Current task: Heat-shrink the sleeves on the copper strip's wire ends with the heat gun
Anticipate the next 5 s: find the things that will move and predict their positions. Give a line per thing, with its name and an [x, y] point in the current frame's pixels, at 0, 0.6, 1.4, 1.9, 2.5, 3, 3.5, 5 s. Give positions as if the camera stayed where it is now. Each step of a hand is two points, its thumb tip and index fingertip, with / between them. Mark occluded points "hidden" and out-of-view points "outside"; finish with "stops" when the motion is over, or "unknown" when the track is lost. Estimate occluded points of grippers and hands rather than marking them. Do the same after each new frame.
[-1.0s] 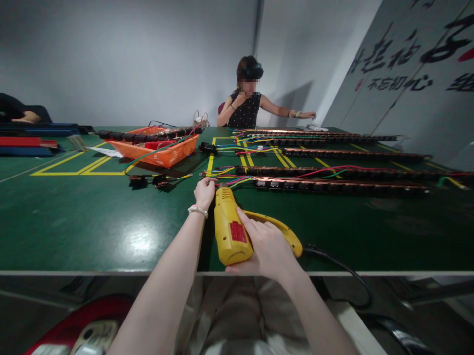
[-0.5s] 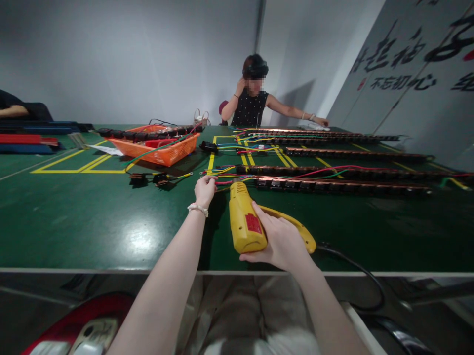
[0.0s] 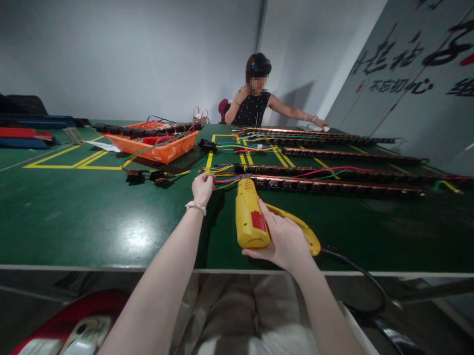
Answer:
yellow heat gun: [253, 216] [222, 228] [234, 224] [247, 214] [217, 229] [224, 227] [243, 218] [232, 224]
left hand: [210, 178]/[215, 178] [206, 179]/[210, 177] [206, 181]/[211, 182] [206, 180]/[211, 181] [203, 172]/[210, 179] stops
right hand: [243, 251]/[259, 199] [211, 270]/[228, 209] [229, 263]/[236, 208] [238, 252]/[253, 200] [208, 271]/[223, 212] [219, 267]/[229, 210] [235, 258]/[247, 203] [231, 267]/[235, 207]

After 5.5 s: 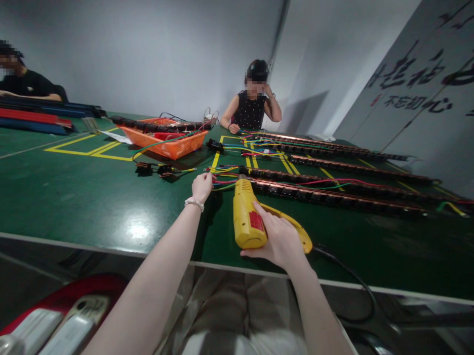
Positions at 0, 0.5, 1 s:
left hand: [210, 174]/[216, 180] [212, 178]/[215, 184] [208, 183]/[210, 185]

